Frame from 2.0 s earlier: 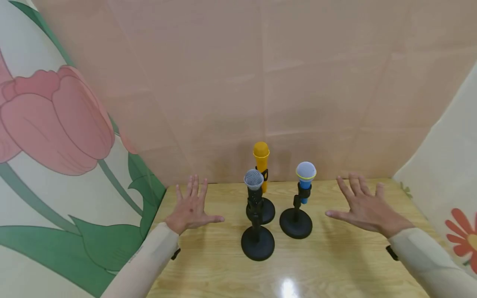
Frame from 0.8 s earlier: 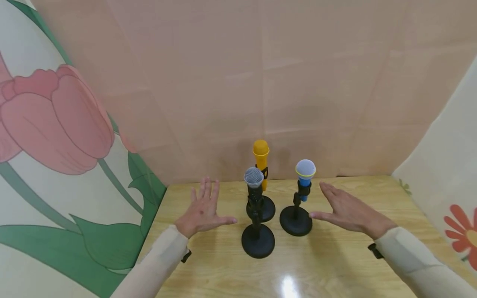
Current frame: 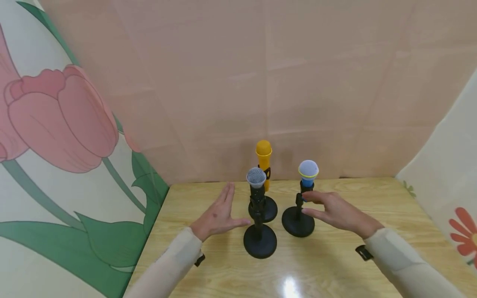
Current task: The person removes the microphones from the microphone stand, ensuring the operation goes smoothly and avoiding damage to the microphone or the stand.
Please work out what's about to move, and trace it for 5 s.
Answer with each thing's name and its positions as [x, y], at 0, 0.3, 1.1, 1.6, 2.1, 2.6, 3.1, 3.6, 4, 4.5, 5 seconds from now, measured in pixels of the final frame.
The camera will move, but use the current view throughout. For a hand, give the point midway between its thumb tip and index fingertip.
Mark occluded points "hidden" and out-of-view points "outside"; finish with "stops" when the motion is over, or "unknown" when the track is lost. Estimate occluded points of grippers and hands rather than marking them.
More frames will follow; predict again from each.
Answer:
black microphone with silver mesh head: [257, 194] [257, 194] [257, 194] [257, 194] [257, 194] [260, 196] [265, 202] [268, 204] stops
left hand: [251, 202] [254, 200] [264, 201] [267, 206] [267, 206] [266, 207] [266, 208] [268, 207] stops
right hand: [312, 203] [305, 202] [294, 196] [289, 193] [286, 192] [286, 193] [282, 193] [279, 196] [279, 193] stops

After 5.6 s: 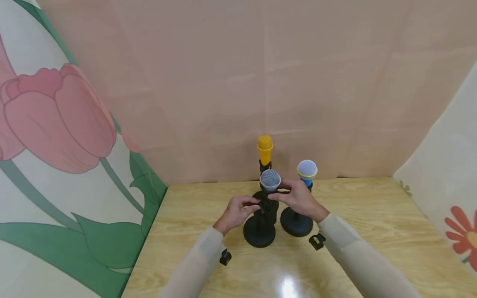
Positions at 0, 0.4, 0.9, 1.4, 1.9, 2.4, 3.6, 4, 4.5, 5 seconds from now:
black microphone with silver mesh head: [270, 202] [270, 202] [270, 202] [271, 199] [271, 197] [271, 194] stops
right hand: [277, 191] [278, 191] [277, 190] [278, 187] [278, 184] [278, 181] [279, 178] stops

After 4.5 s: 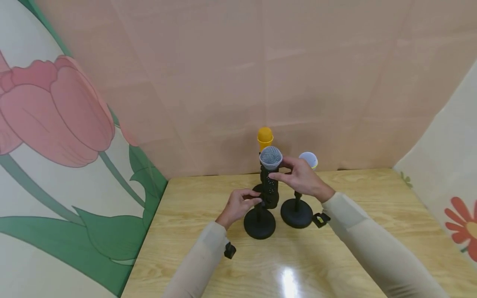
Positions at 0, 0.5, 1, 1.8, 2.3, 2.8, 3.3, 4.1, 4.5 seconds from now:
right hand: [278, 169] [278, 169] [278, 168] [278, 166] [278, 164] [278, 163] [277, 162] [278, 158] [279, 156]

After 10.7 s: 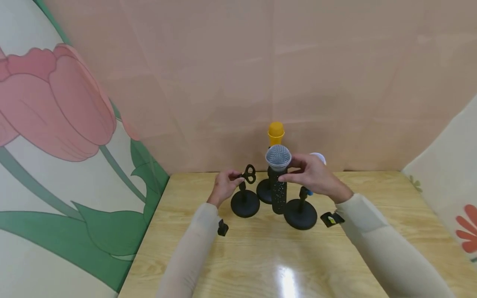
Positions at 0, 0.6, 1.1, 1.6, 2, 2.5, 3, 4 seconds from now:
black microphone with silver mesh head: [279, 183] [275, 188] [274, 191] [270, 194] [266, 200] [263, 205] [258, 211] [255, 218]
black microphone stand with round base: [244, 193] [244, 190] [243, 188] [243, 185] [242, 184] [242, 180] [240, 178] [239, 176]
left hand: [252, 177] [251, 174] [251, 172] [251, 170] [250, 168] [249, 164] [248, 161] [247, 159]
right hand: [287, 171] [284, 176] [282, 179] [279, 181] [274, 185] [272, 190] [268, 196] [263, 199]

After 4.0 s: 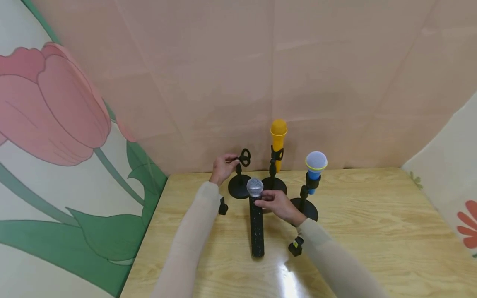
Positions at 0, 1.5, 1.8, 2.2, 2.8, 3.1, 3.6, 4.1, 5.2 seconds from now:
black microphone with silver mesh head: [256, 219] [253, 230] [252, 232] [251, 234] stops
left hand: [247, 159] [248, 157] [248, 157] [247, 156] [246, 159] [245, 162] [247, 168] [250, 171] [267, 170]
right hand: [264, 199] [261, 211] [261, 213] [260, 215] [258, 216] [258, 217] [260, 217] [267, 212] [283, 190]

